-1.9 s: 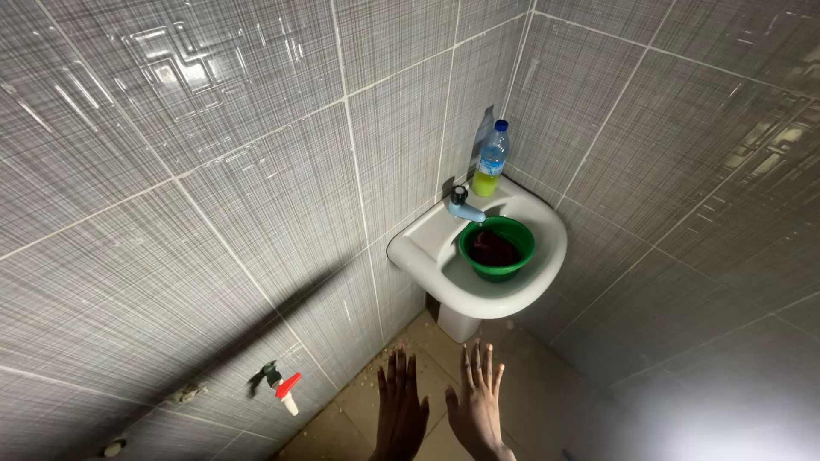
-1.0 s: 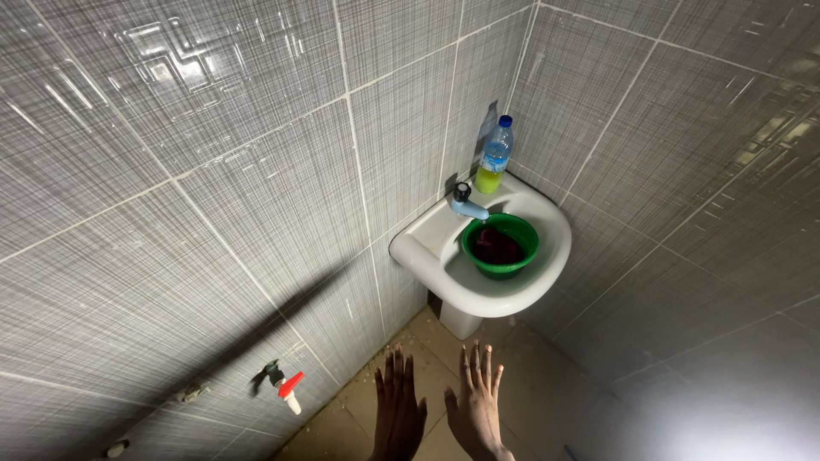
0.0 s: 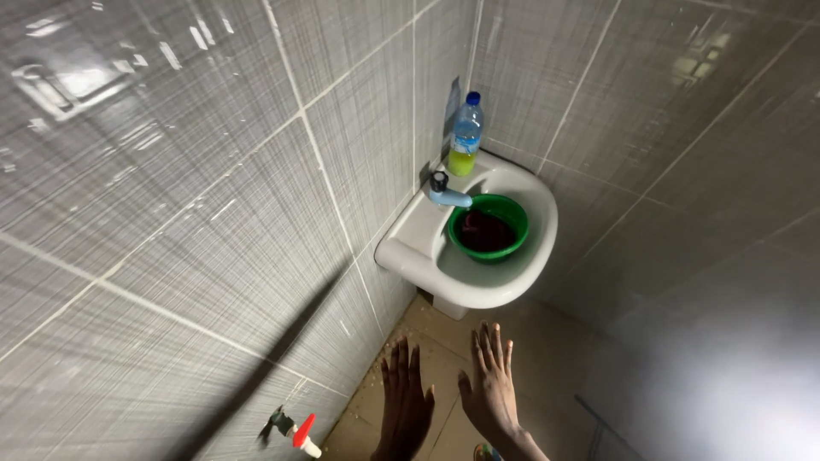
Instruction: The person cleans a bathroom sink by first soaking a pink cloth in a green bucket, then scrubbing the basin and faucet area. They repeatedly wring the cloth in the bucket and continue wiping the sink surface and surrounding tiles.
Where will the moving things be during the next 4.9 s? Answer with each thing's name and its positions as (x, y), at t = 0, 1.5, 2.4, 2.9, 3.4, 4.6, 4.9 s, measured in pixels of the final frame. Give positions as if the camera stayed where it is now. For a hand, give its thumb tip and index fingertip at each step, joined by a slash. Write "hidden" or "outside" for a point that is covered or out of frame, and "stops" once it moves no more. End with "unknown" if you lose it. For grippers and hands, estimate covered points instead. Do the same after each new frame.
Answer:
pink cloth: (486, 232) (486, 232) (488, 240) (501, 207) (495, 227) (499, 216) (497, 215)
left hand: (432, 389)/(412, 346) (485, 251)/(478, 247) (504, 241)/(499, 253) (498, 246)/(480, 262) (504, 235)/(489, 241) (526, 227)/(518, 222) (522, 227)/(513, 227)
right hand: (463, 374)/(477, 330) (499, 210)/(492, 205) (489, 229)/(491, 231) (495, 198)/(482, 197) (494, 228)/(490, 223) (484, 202)/(490, 208) (482, 199)/(491, 204)

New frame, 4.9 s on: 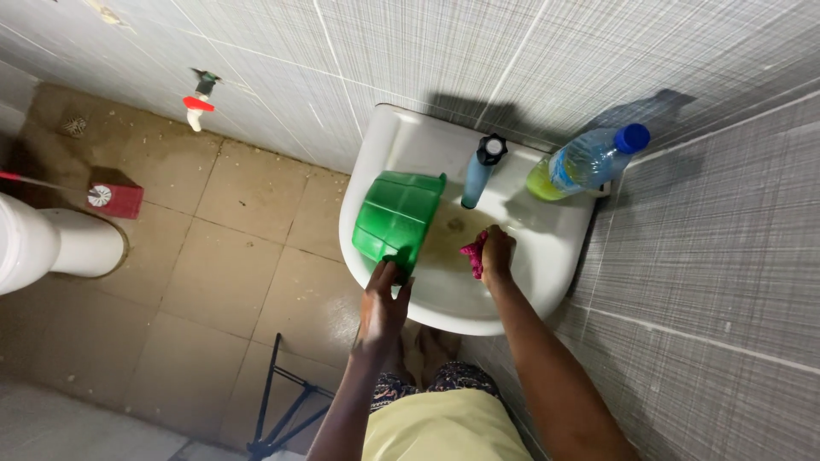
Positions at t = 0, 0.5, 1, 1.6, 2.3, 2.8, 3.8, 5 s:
green plastic bowl: (398, 223) (440, 242) (445, 238) (445, 239) (441, 245) stops
pink cloth: (475, 255) (436, 242) stops
clear plastic bottle of green soap: (582, 165) (582, 165) (582, 165) (582, 165) (578, 162) (468, 228) (458, 235) (489, 263)
blue bottle cap: (632, 138) (632, 138) (632, 138) (632, 138) (611, 132) (461, 153) (415, 190) (351, 241)
left hand: (408, 278)/(403, 266) (416, 269)/(406, 259) (414, 266)/(409, 256) (413, 265)/(408, 260) (414, 252)/(391, 221) (446, 163)/(460, 128) (428, 175)/(414, 174) (364, 233)/(366, 224)
right hand: (491, 227)/(483, 241) (493, 190)/(503, 190) (478, 157)/(491, 145) (496, 176)/(498, 139) (541, 165)/(602, 156) (460, 269)/(474, 200) (449, 274)/(483, 212) (491, 300)/(491, 240)

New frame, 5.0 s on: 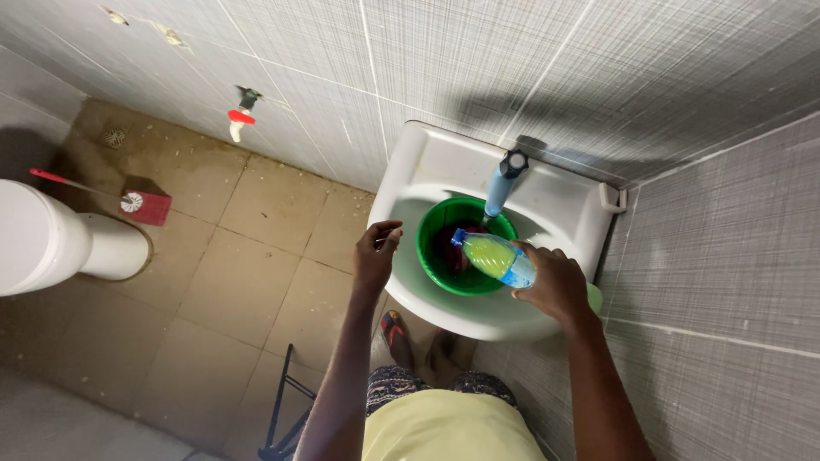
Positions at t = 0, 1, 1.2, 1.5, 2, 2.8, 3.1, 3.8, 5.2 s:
clear plastic bottle of green soap: (512, 265) (507, 263) (507, 261) (505, 260) (502, 264) (519, 260) (547, 262) (608, 179) (605, 179)
blue bottle cap: (388, 236) (392, 238) (393, 235) (400, 228) (453, 219) (488, 196) (540, 189) (654, 157) (653, 158)
left hand: (396, 232)/(398, 225) (401, 239)/(399, 228) (401, 236)/(399, 225) (408, 232)/(405, 220) (452, 223)/(451, 211) (490, 206)/(487, 191) (536, 207)/(555, 184) (417, 239)/(412, 226) (443, 272)/(424, 246)
right hand: (515, 300)/(516, 242) (510, 297)/(507, 237) (505, 298)/(510, 235) (499, 299)/(515, 236) (493, 298)/(510, 233) (506, 293)/(516, 236) (557, 287)/(525, 242) (577, 185)/(615, 165) (466, 211)/(470, 207)

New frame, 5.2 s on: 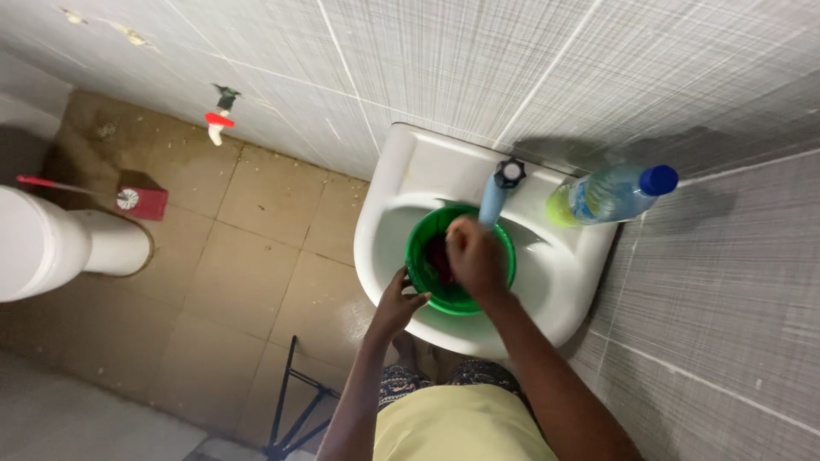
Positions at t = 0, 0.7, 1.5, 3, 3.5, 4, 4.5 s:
pink cloth: (441, 259) (446, 269) (447, 265) (455, 263) (448, 267) (457, 268) (470, 259)
left hand: (429, 294)/(410, 263) (428, 292)/(409, 259) (427, 293)/(408, 260) (427, 293)/(409, 262) (427, 294)/(408, 264) (454, 248)/(459, 247) (450, 249)/(448, 240)
right hand: (451, 231)/(456, 225) (456, 265)/(446, 255) (453, 245)/(452, 243) (448, 280)/(442, 257) (460, 241)/(454, 248) (467, 246)/(461, 247) (462, 252)/(467, 237)

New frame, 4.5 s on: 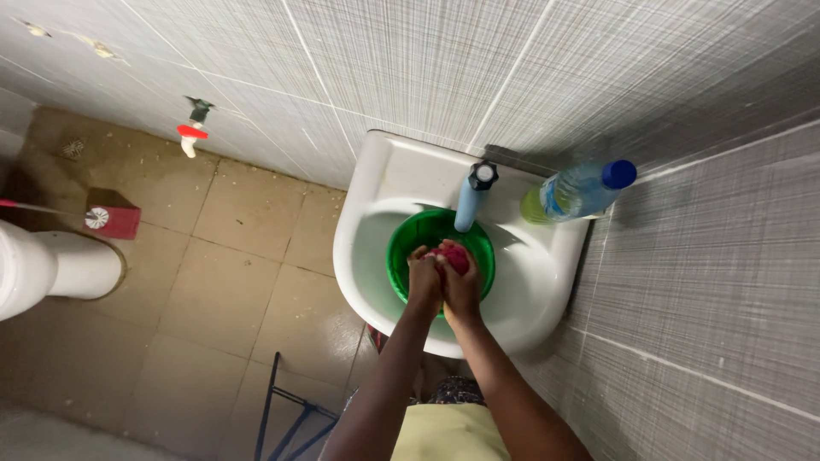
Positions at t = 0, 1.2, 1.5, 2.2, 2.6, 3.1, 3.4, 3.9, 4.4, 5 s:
green plastic bowl: (441, 260) (441, 260) (438, 263) (374, 254) (264, 243) (81, 214) outside outside outside outside
pink cloth: (450, 262) (422, 267) (420, 268) (343, 267) (224, 258) (50, 237) outside outside outside outside
left hand: (430, 254)/(428, 246) (405, 256)/(402, 259) (402, 257)/(400, 261) (317, 259)/(318, 259) (194, 256)/(201, 256) (17, 244)/(27, 250) outside outside outside outside
right hand: (441, 256)/(446, 241) (464, 266)/(465, 250) (480, 270)/(484, 258) (422, 257)/(429, 247) (307, 229)/(315, 223) (108, 185)/(114, 177) outside outside outside outside

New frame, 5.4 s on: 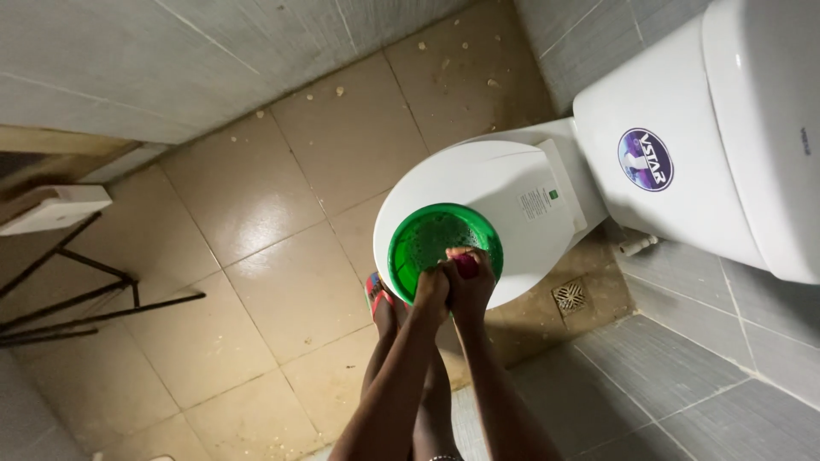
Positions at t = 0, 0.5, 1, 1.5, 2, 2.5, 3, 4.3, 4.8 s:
pink cloth: (463, 266) (450, 258) (449, 269) (433, 313) outside outside outside outside outside
left hand: (441, 260)/(453, 262) (440, 267)/(439, 278) (425, 261)/(424, 269) (409, 312)/(403, 309) outside outside outside outside outside
right hand: (446, 261)/(454, 253) (437, 250)/(437, 252) (467, 248)/(444, 254) (446, 283)/(425, 298) outside outside outside outside outside

